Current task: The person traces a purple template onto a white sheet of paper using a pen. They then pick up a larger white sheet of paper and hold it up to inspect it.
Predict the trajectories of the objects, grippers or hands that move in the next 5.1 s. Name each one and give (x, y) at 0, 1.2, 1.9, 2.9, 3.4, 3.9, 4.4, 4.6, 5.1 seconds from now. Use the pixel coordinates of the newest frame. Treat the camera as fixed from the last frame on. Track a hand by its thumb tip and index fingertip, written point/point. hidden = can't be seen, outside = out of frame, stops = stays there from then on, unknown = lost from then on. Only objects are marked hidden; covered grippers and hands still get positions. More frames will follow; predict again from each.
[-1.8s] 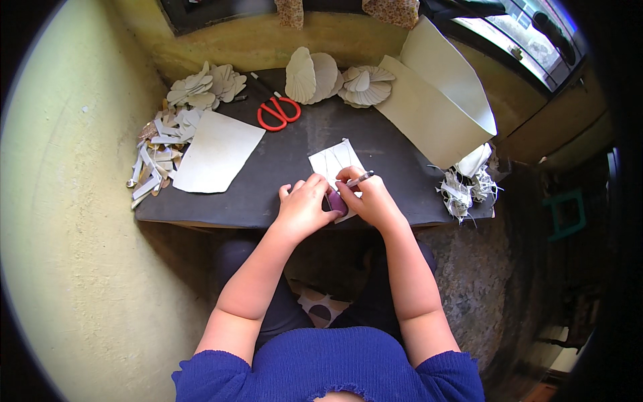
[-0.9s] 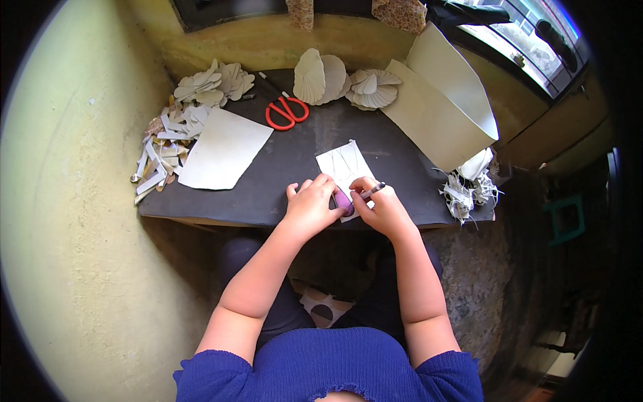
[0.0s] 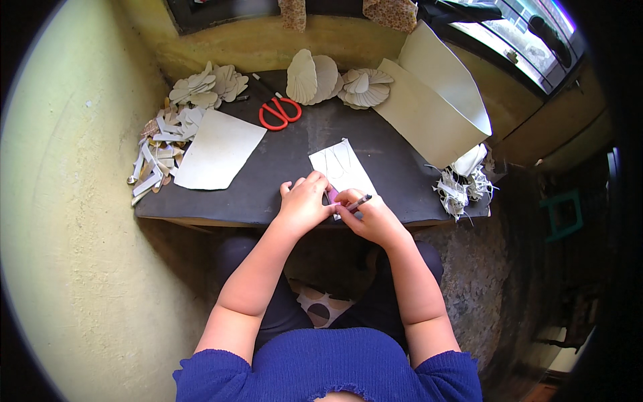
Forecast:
clear ballpoint pen: (356, 204) (354, 204) (349, 201) (352, 188) (344, 194) (342, 193) stops
left hand: (333, 210)/(326, 192) (333, 210)/(328, 191) (330, 208)/(327, 191) (333, 205)/(329, 193) (327, 198)/(327, 193) (314, 197)/(327, 192) stops
right hand: (340, 209)/(340, 203) (338, 210)/(340, 204) (333, 208)/(336, 201) (338, 205)/(338, 191) (334, 212)/(340, 201) (332, 208)/(329, 195) (330, 203)/(330, 192) stops

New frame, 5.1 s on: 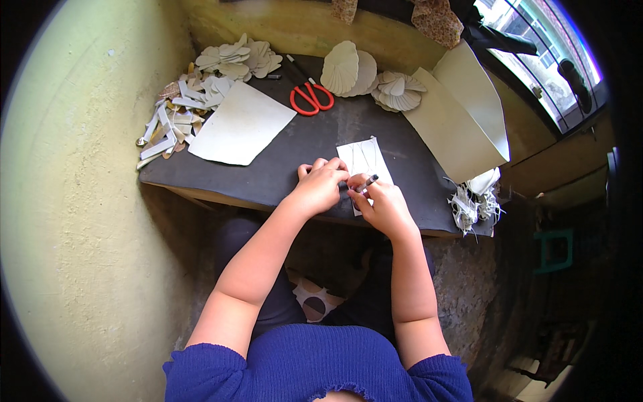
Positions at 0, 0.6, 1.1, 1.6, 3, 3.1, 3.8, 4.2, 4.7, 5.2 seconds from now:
clear ballpoint pen: (365, 185) (365, 181) (365, 178) (366, 177) (366, 170) (366, 170) (366, 167) (366, 162) stops
left hand: (330, 189)/(347, 184) (332, 186)/(347, 182) (333, 185)/(348, 181) (332, 185)/(347, 181) (352, 200)/(347, 172) stops
right hand: (351, 195)/(353, 186) (352, 193)/(353, 186) (353, 185)/(356, 179) (351, 186)/(354, 180) (352, 180)/(355, 172) (351, 180)/(354, 172) (351, 177)/(354, 170) (352, 171)/(355, 166) stops

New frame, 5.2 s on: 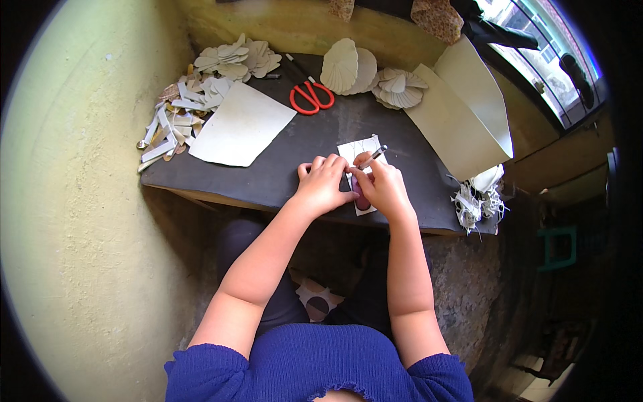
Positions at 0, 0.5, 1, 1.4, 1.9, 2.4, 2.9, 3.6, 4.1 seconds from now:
clear ballpoint pen: (369, 160) (375, 158) (407, 164) (404, 160) (410, 152) (401, 179) (390, 197) (383, 200) (379, 200)
purple petal-shaped template: (361, 196) (360, 195) (359, 195) (356, 195) (352, 177) (374, 161) (372, 188) stops
left hand: (354, 199)/(344, 171) (354, 200)/(345, 174) (355, 203)/(347, 176) (357, 210)/(346, 177) (347, 177)/(333, 174) (375, 173)/(369, 150) (356, 161)/(350, 144) (357, 184)/(355, 159) (359, 183)/(355, 158)
right hand: (354, 171)/(359, 165) (358, 169)/(362, 162) (390, 177)/(393, 173) (388, 172)/(392, 168) (385, 155)/(384, 157) (376, 154)/(383, 150) (369, 181)/(378, 174) (372, 197)/(377, 180) (371, 198)/(376, 179)

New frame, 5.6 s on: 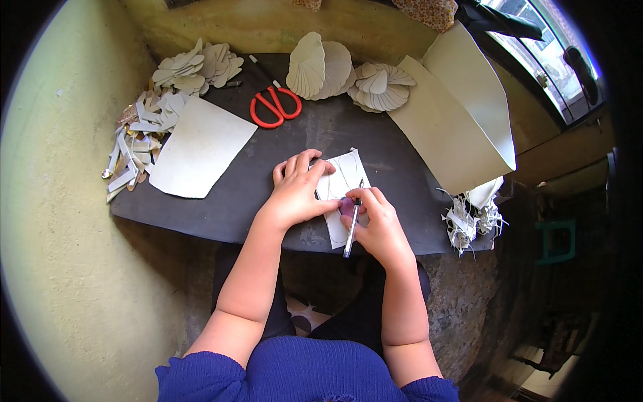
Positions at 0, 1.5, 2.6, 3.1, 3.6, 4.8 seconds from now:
clear ballpoint pen: (354, 221) (381, 167) (373, 169) (376, 172) (383, 181) (378, 195)
right hand: (347, 217)/(350, 197) (354, 177)/(372, 158) (348, 182)/(363, 159) (352, 184)/(367, 160) (358, 189)/(372, 167) (361, 201)/(365, 181)

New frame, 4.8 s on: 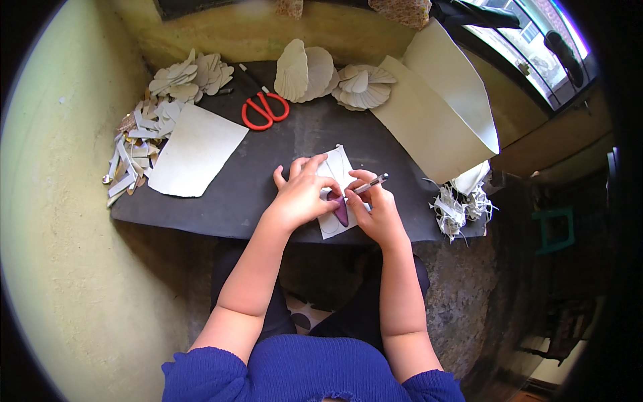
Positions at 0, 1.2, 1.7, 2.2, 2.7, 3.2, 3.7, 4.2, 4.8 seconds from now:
clear ballpoint pen: (365, 187) (361, 175) (361, 203) (373, 190) (375, 193) stops
right hand: (349, 193)/(352, 174) (346, 187)/(346, 171) (348, 208)/(347, 203) (355, 202)/(356, 199) (356, 201)/(357, 197) (354, 206)/(356, 202) (354, 207)/(355, 203) stops

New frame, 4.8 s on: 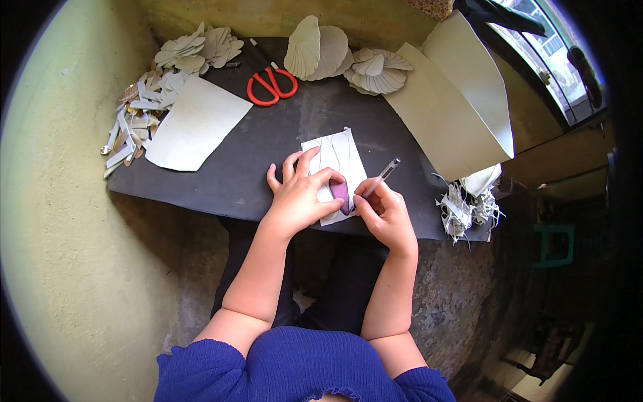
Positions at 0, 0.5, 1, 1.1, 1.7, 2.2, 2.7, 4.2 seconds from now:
clear ballpoint pen: (376, 184) (377, 182) (380, 186) (381, 190) (383, 209) (381, 209) (382, 205) (367, 205)
right hand: (356, 200)/(359, 195) (355, 195)/(359, 190) (356, 199)/(358, 195) (358, 202)/(360, 198) (359, 217)/(359, 211) (359, 217)/(357, 211) (360, 214)/(361, 209) (349, 210)/(348, 205)

